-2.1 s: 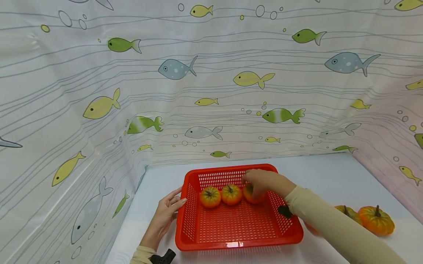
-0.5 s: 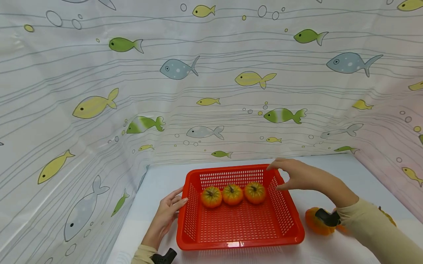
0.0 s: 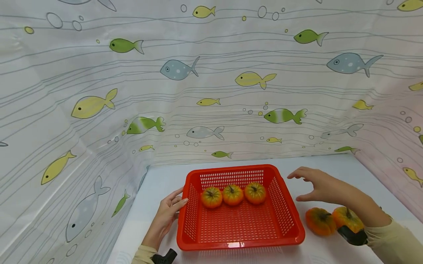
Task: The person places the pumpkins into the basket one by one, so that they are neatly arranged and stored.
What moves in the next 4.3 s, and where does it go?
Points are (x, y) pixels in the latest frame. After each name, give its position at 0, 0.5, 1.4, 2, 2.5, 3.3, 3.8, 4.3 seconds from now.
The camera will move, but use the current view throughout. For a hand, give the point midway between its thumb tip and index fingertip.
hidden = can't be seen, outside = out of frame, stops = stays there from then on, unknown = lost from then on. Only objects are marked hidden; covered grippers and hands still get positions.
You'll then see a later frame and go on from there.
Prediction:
small orange pumpkin: (321, 221) (321, 221) (321, 221) (319, 220) (317, 210) (313, 196) (297, 191) (282, 190)
right hand: (288, 191) (305, 209) (314, 222) (311, 221) (310, 210) (306, 195) (290, 191) (276, 190)

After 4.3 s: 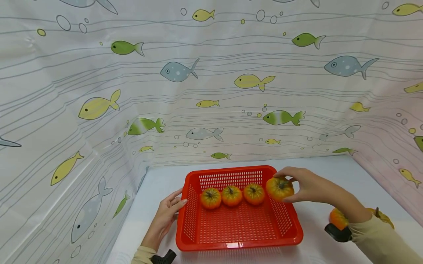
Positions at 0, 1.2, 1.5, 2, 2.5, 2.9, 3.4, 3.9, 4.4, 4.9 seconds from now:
small orange pumpkin: (280, 189) (245, 199) (236, 201) (226, 209) (218, 217) (214, 222) stops
right hand: (275, 191) (238, 202) (229, 205) (219, 213) (212, 218) (209, 223) (205, 225) (205, 224) (206, 219) (209, 212)

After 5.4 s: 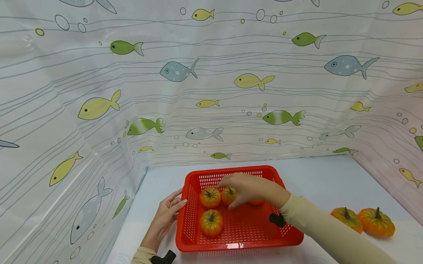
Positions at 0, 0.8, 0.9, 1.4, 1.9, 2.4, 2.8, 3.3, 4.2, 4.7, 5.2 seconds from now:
small orange pumpkin: (348, 219) (348, 219) (348, 219) (348, 219) (348, 219) (348, 219) (348, 219) (346, 220) (342, 218) (336, 214) (325, 207)
right hand: (218, 201) (243, 193) (246, 192) (267, 189) (286, 193) (306, 205) (325, 214) (338, 221) (336, 219) (328, 215) (318, 207)

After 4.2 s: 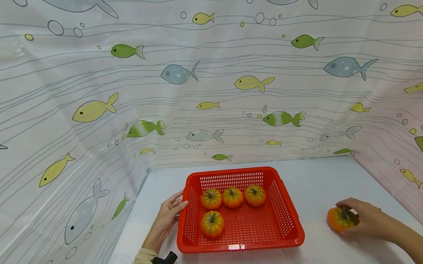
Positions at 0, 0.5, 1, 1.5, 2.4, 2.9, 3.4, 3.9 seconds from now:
small orange pumpkin: (342, 219) (336, 215) (325, 207) (312, 201) (295, 194) (279, 193) (266, 197) (254, 201)
right hand: (337, 220) (329, 216) (319, 208) (307, 202) (288, 195) (274, 195) (260, 200) (248, 204)

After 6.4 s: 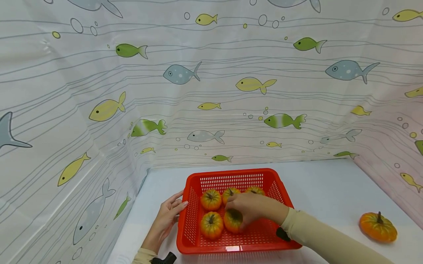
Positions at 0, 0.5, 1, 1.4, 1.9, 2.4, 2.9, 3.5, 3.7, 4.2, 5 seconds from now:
right hand: (228, 223) (228, 222) (229, 221) (230, 216) (237, 206) (249, 200) (268, 196) (298, 196) (309, 197) (341, 205) (368, 222)

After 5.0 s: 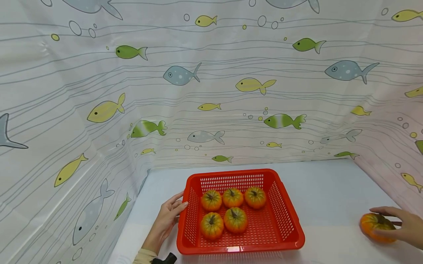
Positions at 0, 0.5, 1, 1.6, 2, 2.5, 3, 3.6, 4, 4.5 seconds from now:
small orange pumpkin: (378, 228) (377, 228) (376, 227) (364, 222) (351, 216) (335, 208) (323, 202) (305, 197) (292, 197) (280, 198)

